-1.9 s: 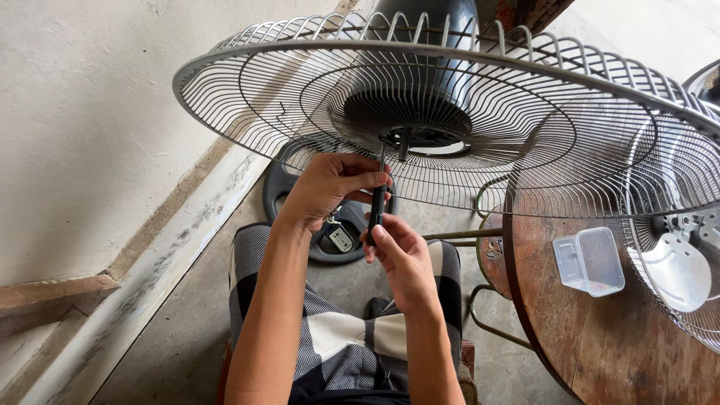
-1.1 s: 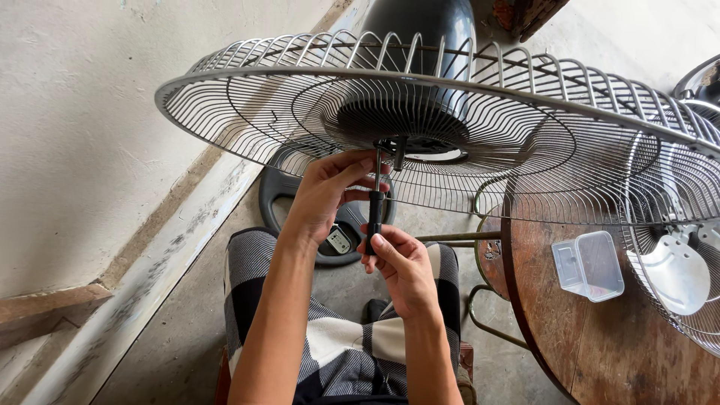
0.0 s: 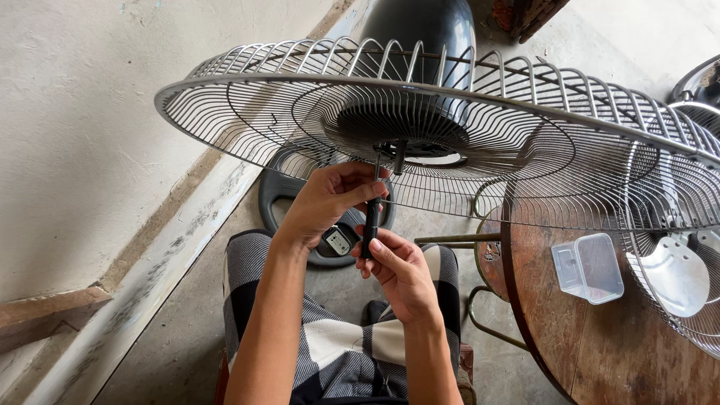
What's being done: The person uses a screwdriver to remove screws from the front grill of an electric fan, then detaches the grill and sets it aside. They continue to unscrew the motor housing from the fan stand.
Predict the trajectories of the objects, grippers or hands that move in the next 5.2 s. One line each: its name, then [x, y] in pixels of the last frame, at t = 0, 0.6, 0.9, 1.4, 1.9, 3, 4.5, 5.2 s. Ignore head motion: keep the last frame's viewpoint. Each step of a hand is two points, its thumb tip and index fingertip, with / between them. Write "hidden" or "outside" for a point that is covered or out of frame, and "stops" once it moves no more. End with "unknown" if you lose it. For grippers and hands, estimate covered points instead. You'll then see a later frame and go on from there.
left hand: [381, 189]/[385, 177] [380, 198]/[378, 177] [381, 197]/[382, 182] [375, 174]/[381, 169] [383, 188]/[379, 174] [384, 198]/[382, 182] [379, 205]/[378, 193] [381, 208]/[374, 192]

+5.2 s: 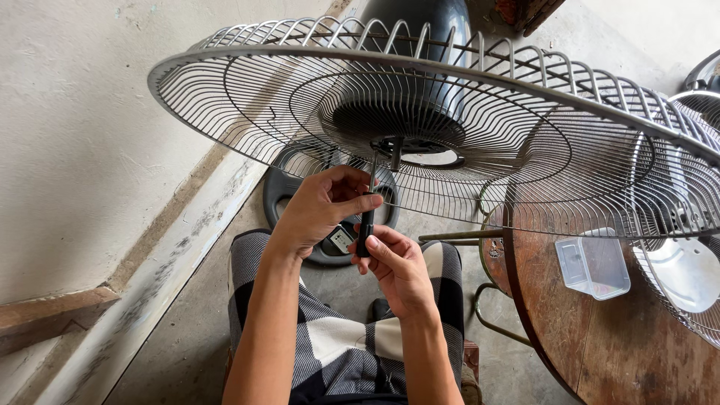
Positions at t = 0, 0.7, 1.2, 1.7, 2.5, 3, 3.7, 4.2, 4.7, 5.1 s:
left hand: [378, 205]/[372, 189] [372, 198]/[378, 183] [382, 206]/[382, 184] [370, 201]/[377, 183] [373, 203]/[373, 188] [363, 199]/[374, 187] [376, 207]/[371, 189] [364, 199]/[373, 189] [373, 205]/[366, 194] [368, 183]/[367, 176]
right hand: [371, 238]/[359, 229] [375, 238]/[357, 230] [372, 242]/[363, 235] [374, 240]/[353, 234] [365, 246]/[362, 241] [366, 242]/[347, 238] [363, 246]/[362, 243] [367, 242]/[346, 233] [368, 242]/[357, 239] [367, 232]/[354, 227]

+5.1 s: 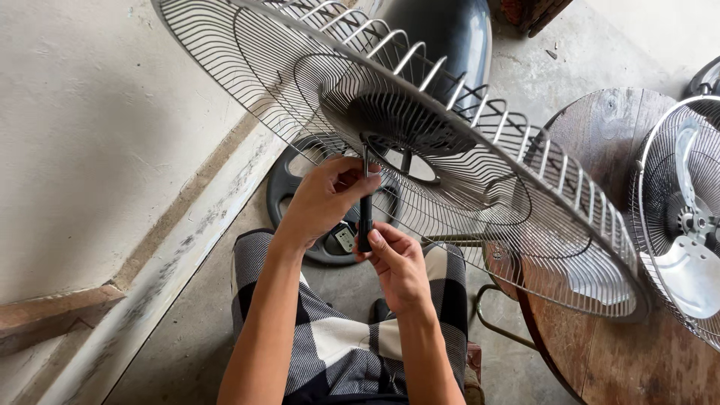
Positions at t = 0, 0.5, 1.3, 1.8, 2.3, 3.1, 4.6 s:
black-handled screwdriver: [366, 202] [362, 199] [383, 201] [415, 189] [408, 180] [423, 167] [462, 256]
wire fan grill with open center ring: [401, 161] [394, 157] [390, 157] [373, 152] [368, 153] [389, 137] [391, 147]
left hand: [374, 182]/[373, 175] [356, 142]/[363, 149] [351, 145]/[357, 146] [346, 146]/[353, 147] [342, 161]/[342, 155] [348, 146]/[352, 144] [401, 259]/[410, 263]
right hand: [372, 232]/[359, 226] [373, 230]/[359, 224] [386, 236]/[385, 221] [421, 209]/[426, 193] [438, 188]/[442, 174] [452, 179]/[452, 162] [463, 262]/[454, 232]

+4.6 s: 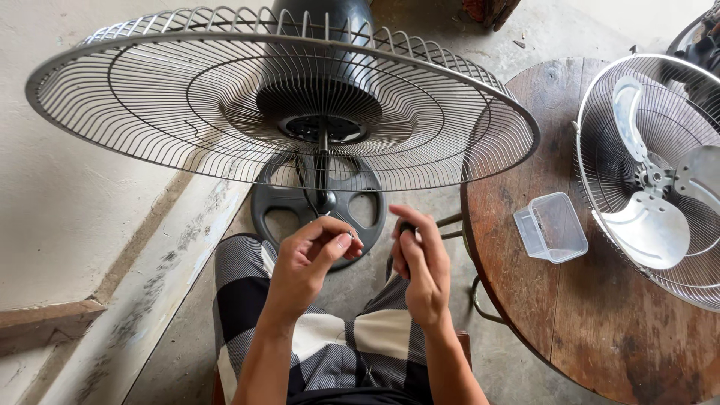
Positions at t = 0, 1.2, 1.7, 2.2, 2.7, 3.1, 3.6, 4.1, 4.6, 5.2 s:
black-handled screwdriver: [406, 231] [427, 300] [443, 314] [480, 321] [528, 325] [577, 312] [590, 291] [584, 278] [594, 281] [563, 289]
small metal screw: [352, 235] [398, 280] [410, 289] [448, 301] [497, 303] [547, 282] [566, 267] [565, 255] [572, 254] hidden
left hand: [344, 238]/[355, 242] [388, 283]/[396, 281] [403, 295]/[408, 294] [442, 307]/[442, 291] [488, 302]/[499, 291] [540, 285]/[547, 271] [545, 265]/[551, 255] [540, 265]/[549, 253] [531, 267]/[541, 255] [488, 267]/[495, 253]
right hand: [408, 236]/[396, 209] [396, 284]/[400, 269] [411, 294]/[418, 284] [450, 301]/[457, 295] [497, 304]/[502, 298] [544, 292]/[556, 281] [568, 275]/[578, 265] [565, 265]/[577, 254] [576, 267]/[586, 254] [542, 272]/[551, 259]

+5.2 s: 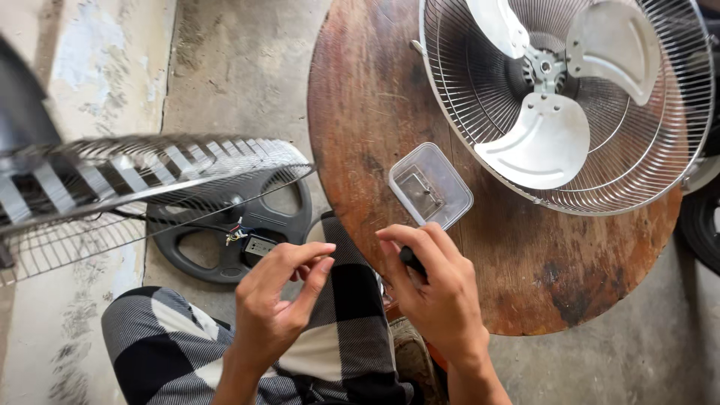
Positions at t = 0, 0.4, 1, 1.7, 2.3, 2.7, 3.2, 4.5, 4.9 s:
black-handled screwdriver: [409, 259] [291, 304] [225, 304] [360, 186] [349, 180] [351, 178] [365, 194] [553, 301] [578, 344]
wire fan grill with open center ring: [56, 208] [56, 208] [56, 208] [75, 222] [119, 204] [121, 207] [126, 238] [259, 296] [368, 180]
left hand: [326, 262]/[325, 245] [133, 316]/[115, 305] outside outside outside outside outside outside outside
right hand: [386, 245]/[387, 230] [256, 289]/[251, 277] [156, 259]/[158, 235] [327, 174]/[351, 149] [330, 164]/[330, 156] [334, 161]/[331, 154] [345, 179]/[341, 167] [527, 270]/[551, 244] [563, 312]/[585, 280]

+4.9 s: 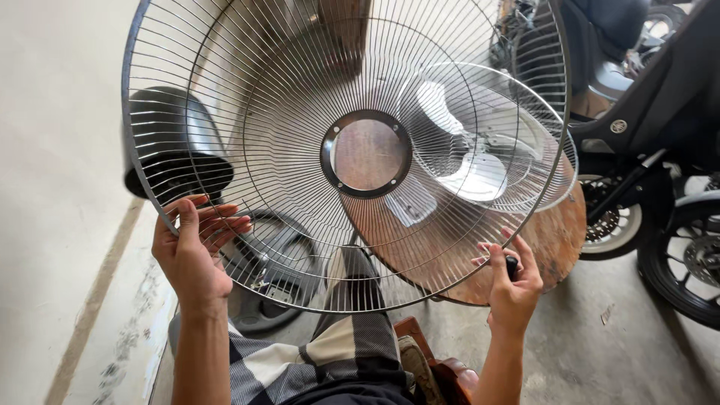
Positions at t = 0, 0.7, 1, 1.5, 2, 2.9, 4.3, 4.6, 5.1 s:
black-handled screwdriver: [510, 269] [553, 302] [559, 291] [581, 235] [572, 231] [578, 223] [410, 228] [357, 237] [306, 245]
wire fan grill with open center ring: [366, 154] [483, 143] [527, 130] [528, 114] [520, 125] [526, 120] [498, 131] stops
left hand: [184, 202]/[203, 198] [332, 152]/[344, 162] [397, 138]/[398, 142] [423, 123]/[420, 128] [426, 129]/[424, 144] [434, 129]/[418, 116] [338, 207]/[331, 192] [266, 215]/[254, 204] [187, 200]/[171, 181]
right hand: [495, 246]/[507, 228] [550, 270]/[574, 250] [553, 262]/[584, 246] [569, 217]/[585, 207] [559, 215]/[572, 210] [566, 206]/[576, 201] [393, 213]/[394, 196] [338, 227]/[337, 207] [282, 234]/[281, 215]

